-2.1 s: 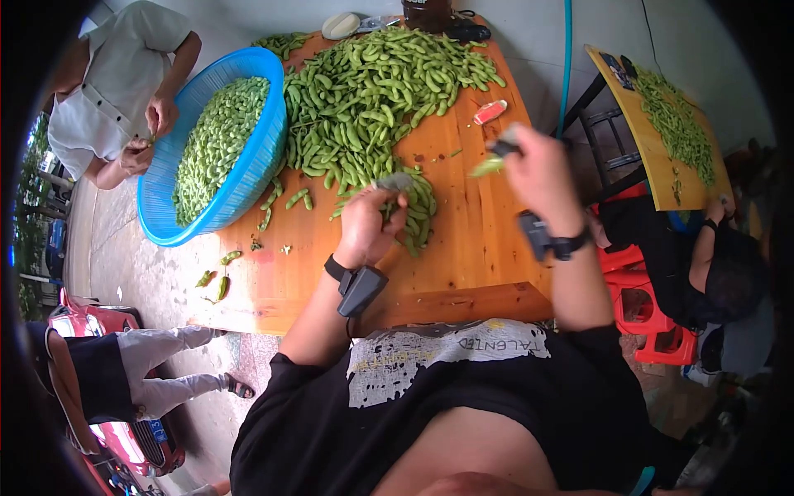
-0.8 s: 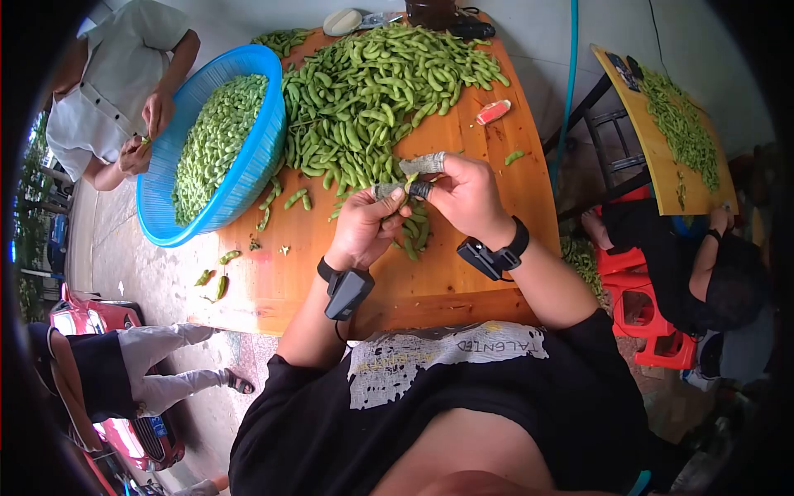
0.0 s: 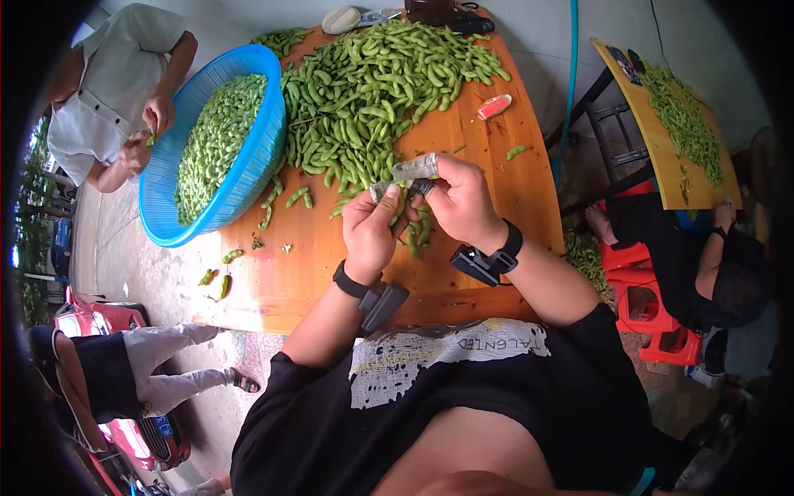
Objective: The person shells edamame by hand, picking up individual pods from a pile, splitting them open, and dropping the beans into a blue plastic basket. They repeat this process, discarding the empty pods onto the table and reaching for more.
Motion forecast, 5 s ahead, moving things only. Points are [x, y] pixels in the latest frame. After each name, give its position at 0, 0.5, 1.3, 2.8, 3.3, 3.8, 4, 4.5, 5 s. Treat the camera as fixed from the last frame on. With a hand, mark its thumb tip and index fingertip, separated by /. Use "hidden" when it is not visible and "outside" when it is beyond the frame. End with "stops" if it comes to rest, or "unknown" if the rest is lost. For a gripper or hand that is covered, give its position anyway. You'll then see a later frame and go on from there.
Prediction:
left hand: [397, 186]/[411, 193] [381, 179]/[394, 185] [390, 191]/[394, 188] [412, 196]/[411, 198] [406, 196]/[411, 195] [399, 201]/[406, 200] [398, 201]/[406, 203] [445, 219]/[453, 222] [386, 175]/[392, 184]
right hand: [425, 183]/[408, 175] [414, 194]/[411, 178] [423, 188]/[417, 179] [435, 184]/[430, 180] [425, 189]/[423, 182] [434, 181]/[429, 172] [447, 167]/[443, 160] [451, 161]/[444, 154] [428, 158]/[417, 145]

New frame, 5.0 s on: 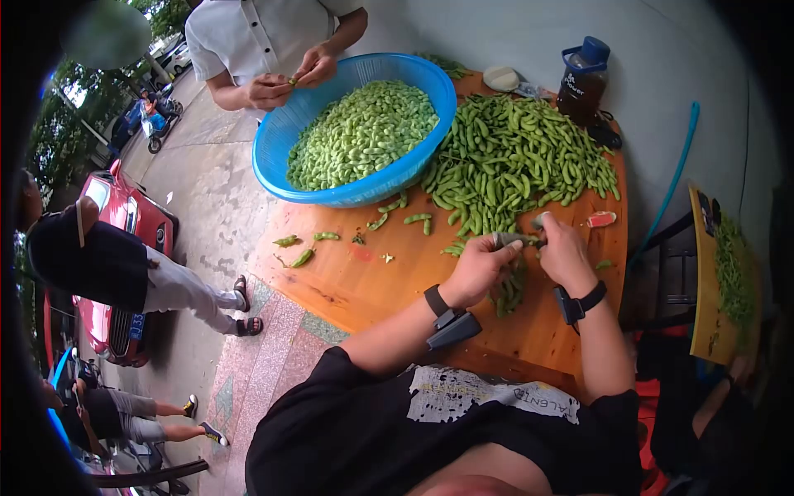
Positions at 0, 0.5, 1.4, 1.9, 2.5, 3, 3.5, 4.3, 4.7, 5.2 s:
green edamame pod: [528, 239] [540, 268] [532, 265] [526, 265] [535, 254] [534, 266] hidden hidden hidden hidden
left hand: [519, 243]/[521, 253] [534, 270]/[538, 273] [528, 261]/[532, 273] [521, 254]/[526, 265] [529, 257]/[536, 266] [532, 264]/[535, 279] [408, 103]/[404, 112] [549, 269]/[547, 275] stops
right hand: [546, 243]/[544, 229] [544, 272]/[545, 250] [549, 267]/[541, 254] [542, 271]/[538, 257] [550, 261]/[550, 245] [551, 271]/[543, 255] [631, 283]/[633, 265] [568, 267]/[570, 245] [558, 270]/[561, 260] [570, 270]/[565, 262]

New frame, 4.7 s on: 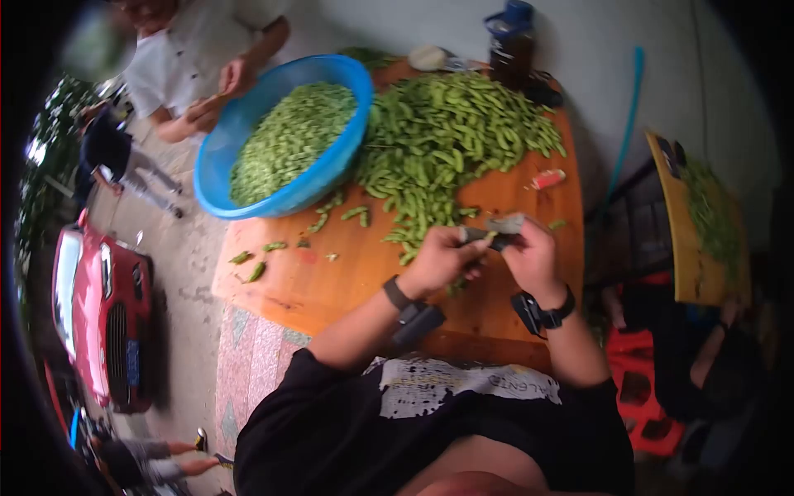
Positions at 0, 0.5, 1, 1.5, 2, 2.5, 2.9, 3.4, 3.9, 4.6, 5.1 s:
green edamame pod: [490, 237] [486, 241] [481, 236] [464, 217] [465, 221] [469, 226] [491, 239] [487, 242] [581, 251] hidden hidden
left hand: [487, 241]/[487, 255] [486, 241]/[488, 249] [479, 235]/[485, 251] [460, 216]/[472, 222] [460, 226]/[459, 231] [464, 228]/[467, 226] [483, 245]/[482, 242] [470, 250]/[475, 250] [411, 186]/[424, 186] [420, 186]/[427, 185] [475, 230]/[463, 239]
right hand: [498, 238]/[498, 227] [511, 235]/[501, 229] [502, 235]/[489, 221] [489, 238]/[490, 223] [489, 240]/[487, 229] [488, 236]/[490, 233] [496, 240]/[494, 239] [504, 241]/[502, 238] [602, 242]/[602, 240] [484, 209]/[472, 200] [493, 236]/[483, 225]

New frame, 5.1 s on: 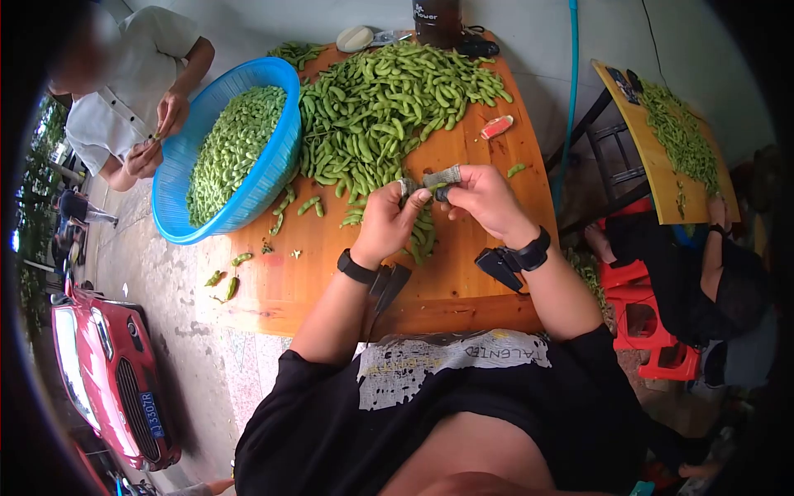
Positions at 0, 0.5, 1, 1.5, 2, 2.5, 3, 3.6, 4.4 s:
green edamame pod: hidden hidden hidden [430, 127] [438, 154] [447, 193] [449, 189] [422, 191] [422, 194]
left hand: [425, 193]/[416, 206] [419, 185]/[427, 203] [422, 187]/[430, 202] [386, 172]/[394, 172] [409, 183]/[414, 200] [434, 203]/[432, 218] [441, 202]/[437, 209] [419, 194]/[426, 206] [428, 194]/[433, 199]
right hand: [443, 194]/[431, 186] [440, 201]/[438, 194] [450, 201]/[451, 195] [447, 125]/[433, 117] [447, 174]/[429, 165] [448, 200]/[447, 195] [449, 200]/[452, 194] [453, 205]/[447, 193] [447, 195]/[441, 186]

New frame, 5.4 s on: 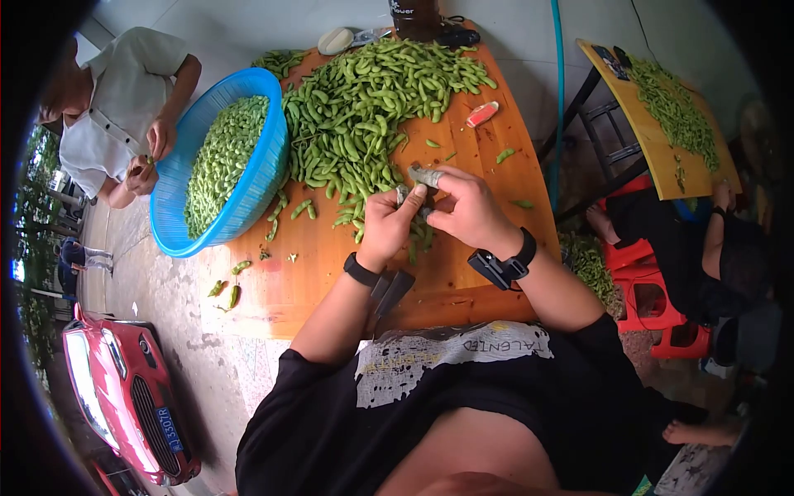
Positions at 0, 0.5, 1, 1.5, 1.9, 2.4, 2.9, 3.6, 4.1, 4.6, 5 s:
green edamame pod: [424, 193] [415, 199] [431, 206] [426, 191] [426, 181] [428, 175] [409, 180] [399, 188] [416, 189] [408, 202] [407, 197]
left hand: [423, 189]/[423, 203] [414, 187]/[396, 214] [412, 183]/[407, 213] [413, 180]/[419, 208] [399, 178]/[417, 199] [417, 187]/[417, 193] [414, 189]/[415, 202] [404, 200]/[404, 204] [419, 190]/[416, 199] [422, 193]/[425, 205] [416, 193]/[420, 199]
right hand: [433, 204]/[419, 172] [442, 205]/[427, 194] [436, 190]/[428, 185] [436, 194]/[423, 182] [426, 194]/[417, 182] [434, 188]/[426, 170] [443, 191]/[430, 178] [441, 200]/[431, 192] [434, 182]/[439, 185] [427, 187]/[432, 199] [432, 189]/[438, 196]

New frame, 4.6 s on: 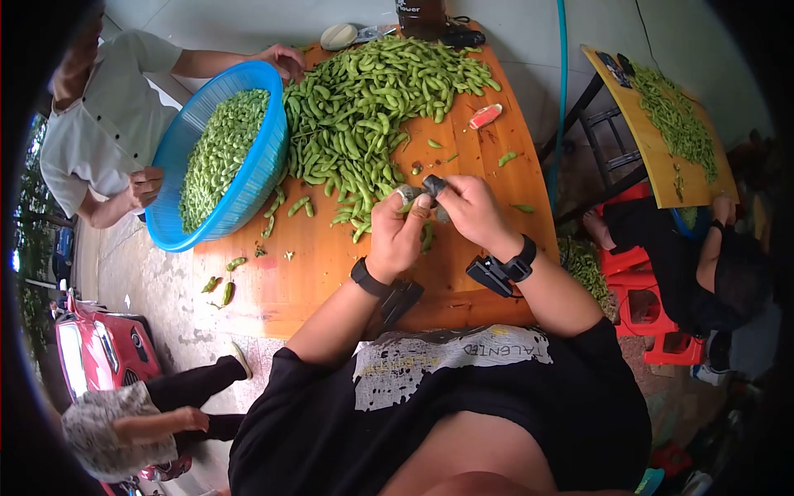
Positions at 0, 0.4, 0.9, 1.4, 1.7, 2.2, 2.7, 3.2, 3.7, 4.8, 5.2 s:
green edamame pod: [411, 203] [410, 198] [420, 217] [534, 178] hidden hidden hidden hidden hidden hidden hidden
small green edamame pod: [434, 144] [434, 144] [434, 144] [434, 144] [434, 144] [422, 192] [417, 189] [417, 201] [498, 171] hidden hidden
green edamame pod: hidden hidden hidden hidden hidden hidden hidden hidden hidden [413, 207] [426, 186]
left hand: [425, 194]/[428, 207] [419, 195]/[423, 201] [419, 202]/[423, 204] [330, 166]/[344, 164] [232, 120]/[214, 117] [418, 191]/[410, 203] [407, 183]/[406, 203] [407, 191]/[408, 202] [373, 206]/[373, 204] [339, 211]/[351, 203] [414, 192]/[425, 203]
right hand: [431, 188]/[434, 201] [436, 191]/[441, 198] [428, 200]/[435, 204] [550, 167]/[558, 171] [459, 138]/[456, 133] [442, 193]/[433, 187] [427, 194]/[422, 185] [431, 206]/[438, 195] [502, 178]/[501, 171] [417, 203]/[404, 191] [432, 188]/[424, 175]

